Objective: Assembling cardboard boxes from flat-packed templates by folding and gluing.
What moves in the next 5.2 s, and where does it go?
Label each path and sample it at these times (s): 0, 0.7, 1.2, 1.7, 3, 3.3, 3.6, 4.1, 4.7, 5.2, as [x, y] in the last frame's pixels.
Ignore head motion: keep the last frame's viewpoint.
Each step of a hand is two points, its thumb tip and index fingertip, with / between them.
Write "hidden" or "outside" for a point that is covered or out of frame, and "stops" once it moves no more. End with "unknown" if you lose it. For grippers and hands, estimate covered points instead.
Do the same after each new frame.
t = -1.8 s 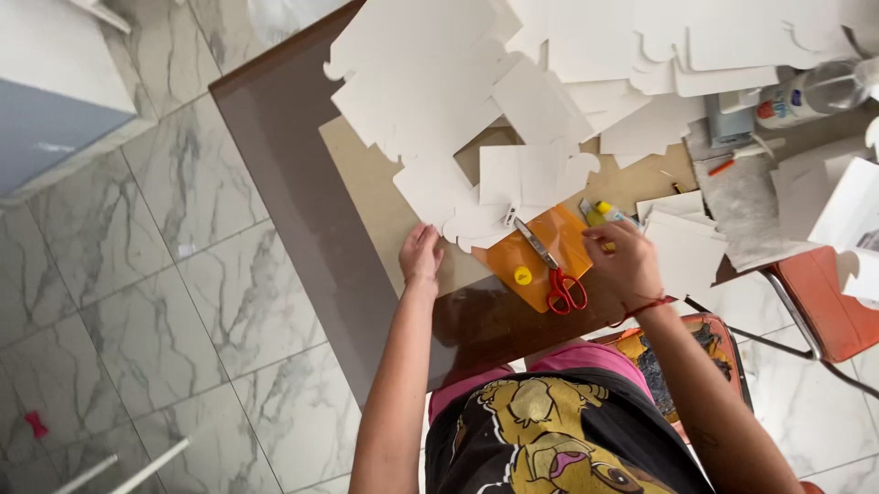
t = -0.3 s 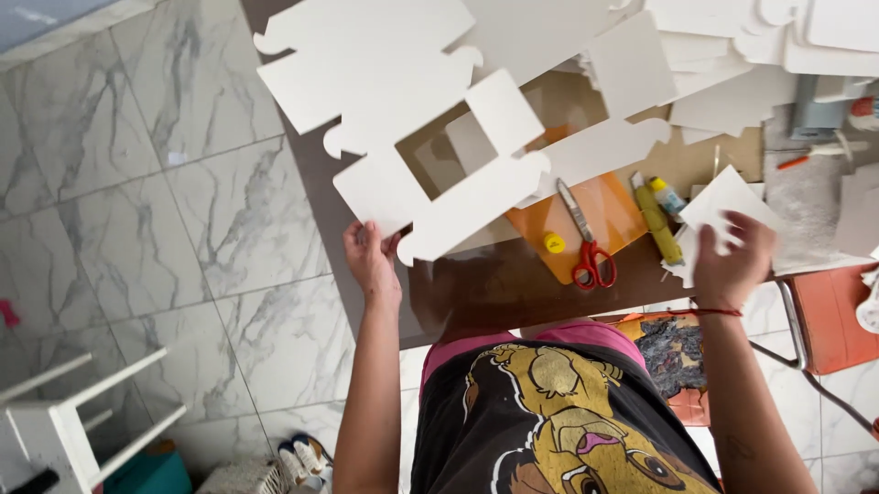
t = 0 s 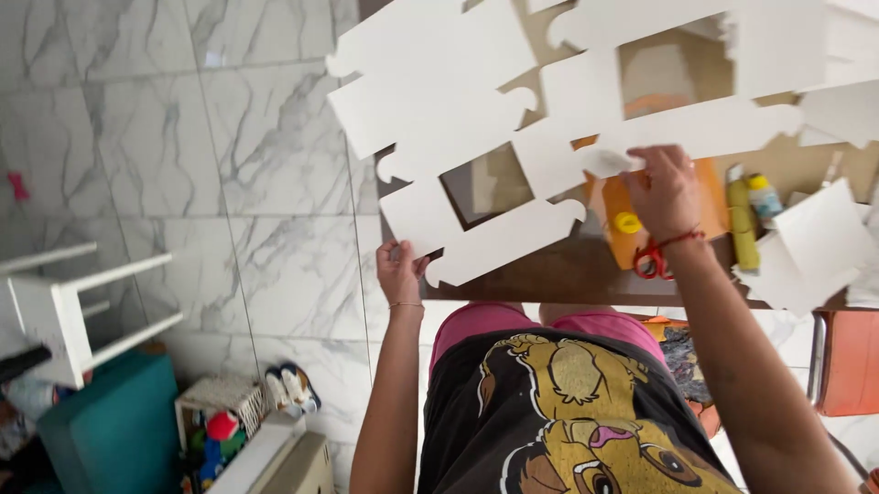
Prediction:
white cardboard box template with window: [453, 121] [456, 159] [453, 164] [456, 161] [454, 154] stops
small white eraser: [632, 162] [550, 199] [493, 250] [499, 237] [498, 238] [498, 235] [498, 238] [532, 224] [533, 213] [525, 210]
left hand: [407, 241]/[400, 243] [411, 266]/[408, 260] [452, 264]/[419, 224] [474, 272]/[427, 222] stops
right hand: [630, 176]/[630, 155] [546, 207]/[552, 197] [491, 254]/[499, 241] [498, 239]/[504, 235] [490, 244]/[496, 243] [497, 239]/[503, 238] [493, 241]/[498, 243] [528, 229]/[535, 233] [530, 219]/[538, 225] [523, 216]/[529, 221]

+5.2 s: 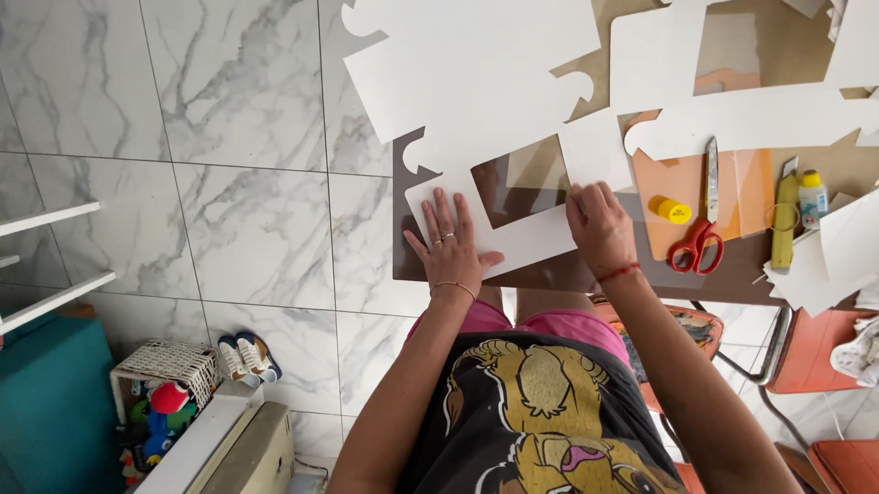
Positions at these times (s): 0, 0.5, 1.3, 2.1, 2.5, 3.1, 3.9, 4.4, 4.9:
white cardboard box template with window: [735, 58] [735, 58] [735, 58] outside outside outside [518, 135] stops
small white eraser: [573, 191] [568, 164] [481, 158] outside outside [837, 135] [600, 195] [583, 197] [584, 174]
left hand: [500, 257]/[459, 196] [500, 257]/[457, 195] [503, 259]/[459, 196] [586, 131]/[578, 110] [659, 68]/[640, 67] [549, 93]/[528, 84] [552, 251]/[563, 157] stops
right hand: [569, 197]/[577, 203] [563, 174]/[574, 184] [478, 165]/[485, 154] outside outside [800, 126]/[811, 112] [588, 200]/[603, 183] [572, 199]/[587, 203] [574, 173]/[586, 173]

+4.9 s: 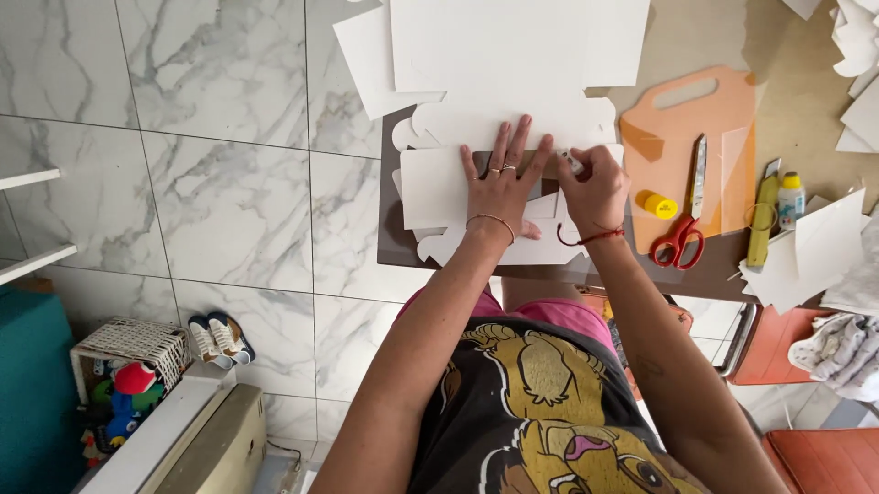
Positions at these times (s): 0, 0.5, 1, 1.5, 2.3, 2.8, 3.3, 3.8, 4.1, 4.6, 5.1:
small white eraser: [573, 162] [566, 191] [570, 212] [569, 231] [567, 230] [598, 198] [574, 225] [562, 230] [563, 226] [553, 183] [556, 154]
left hand: [534, 238]/[551, 137] [534, 240]/[550, 138] [534, 242]/[549, 139] [536, 240]/[552, 140] [538, 240]/[552, 141] [560, 260]/[567, 200] [481, 245]/[450, 173] stops
right hand: [563, 160]/[575, 161] [554, 198]/[572, 203] [558, 210]/[572, 217] [555, 233]/[569, 240] [557, 232]/[569, 234] [608, 197]/[605, 194] [562, 228]/[573, 219] [553, 232]/[554, 226] [557, 228]/[559, 220] [540, 185]/[550, 171] [548, 157]/[552, 148]

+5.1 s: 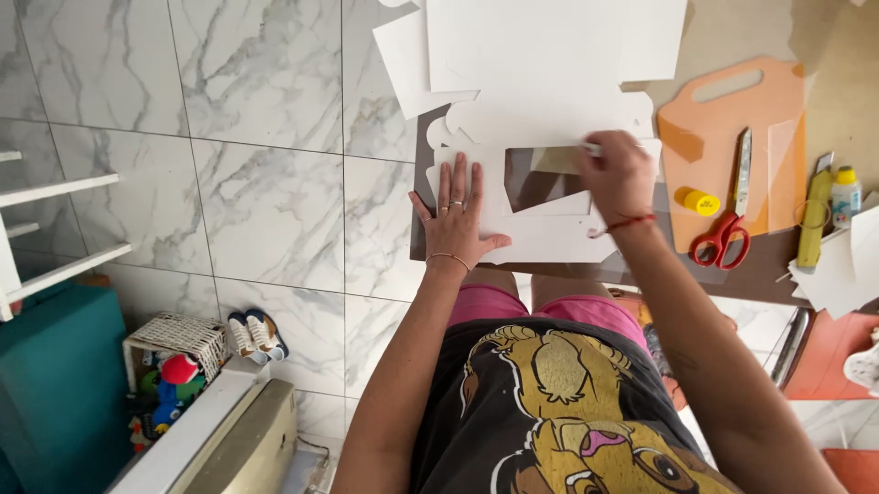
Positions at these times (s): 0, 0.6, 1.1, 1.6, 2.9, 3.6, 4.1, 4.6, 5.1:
white cardboard box template with window: hidden hidden hidden hidden [742, 57] [568, 121] [569, 125] [555, 121] [545, 110]
small white eraser: [591, 148] [603, 145] [599, 144] [822, 186] hidden [686, 248] [646, 234] [659, 225] [635, 174]
left hand: [511, 241]/[478, 166] [510, 241]/[479, 165] [509, 240]/[477, 165] [605, 177]/[602, 173] [570, 12]/outside [528, 197]/[521, 137] [554, 249]/[527, 177] [521, 233]/[492, 178] [617, 208]/[613, 110]
right hand: [582, 151]/[587, 142] [594, 150]/[598, 140] [588, 149]/[597, 138] [820, 185]/[820, 171] [874, 227]/[861, 220] [679, 253]/[686, 239] [643, 235]/[648, 224] [655, 230]/[661, 221] [632, 175]/[636, 176]

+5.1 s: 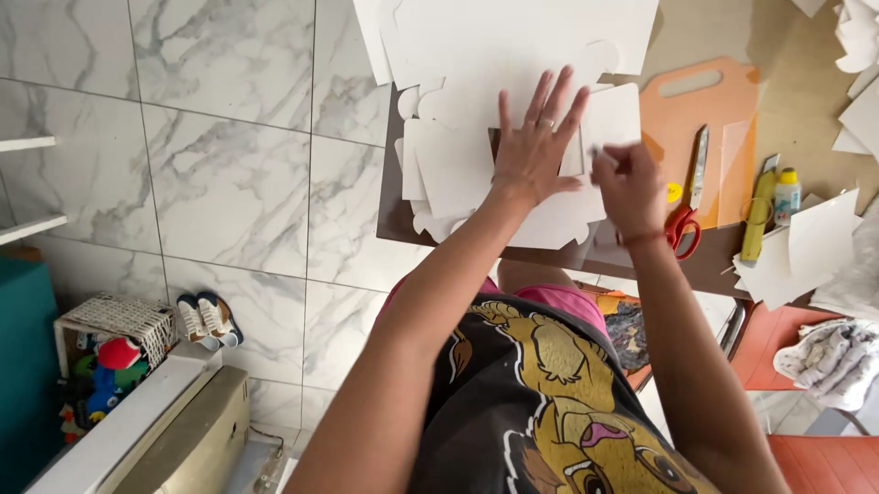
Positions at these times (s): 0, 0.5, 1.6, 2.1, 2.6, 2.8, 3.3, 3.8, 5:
white cardboard box template with window: [519, 85] [516, 68] stops
small white eraser: [602, 155] [589, 136] [588, 143] [590, 125] [802, 175] hidden hidden hidden hidden
left hand: [583, 190]/[585, 88] [574, 189]/[583, 85] [567, 188]/[585, 87] [572, 192]/[586, 86] [590, 220]/[600, 215] [615, 194]/[599, 198] [685, 176]/[676, 182] [688, 172]/[679, 178] [690, 186]/[686, 189]
right hand: [599, 156]/[602, 158] [587, 139]/[601, 155] [583, 146]/[603, 159] [580, 132]/[595, 135] [800, 188]/[804, 169] outside/[873, 173] outside outside outside

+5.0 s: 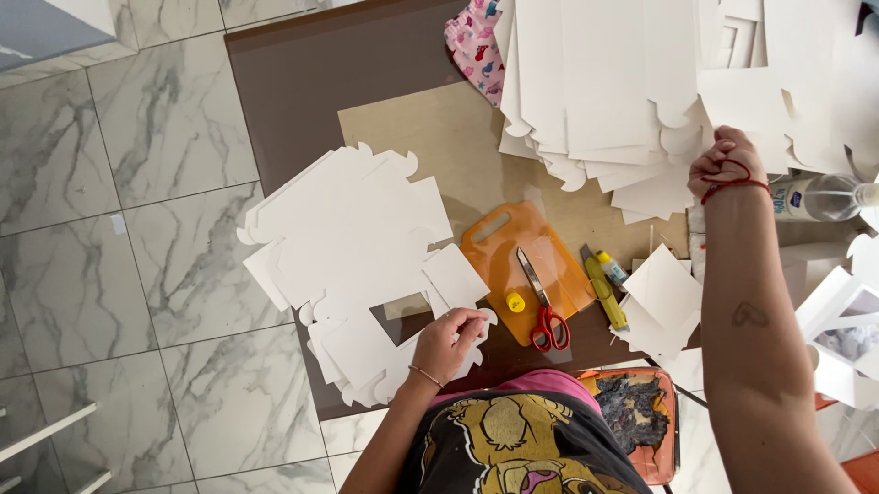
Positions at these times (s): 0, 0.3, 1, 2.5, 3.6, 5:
white cardboard box template with window: [680, 69] [613, 116] [413, 260] [404, 265] stops
small white eraser: hidden hidden [508, 368] [432, 343] [391, 360] [447, 282]
left hand: [481, 322]/[488, 320] [523, 289]/[524, 275] [354, 325]/[342, 313] [402, 384]/[353, 330] [399, 384]/[353, 330] [444, 349]/[419, 278]
right hand: [715, 128]/[727, 145] [577, 237]/[572, 231] [498, 387]/[484, 358] [427, 346]/[424, 338] [392, 363]/[387, 360] [443, 290]/[455, 291]

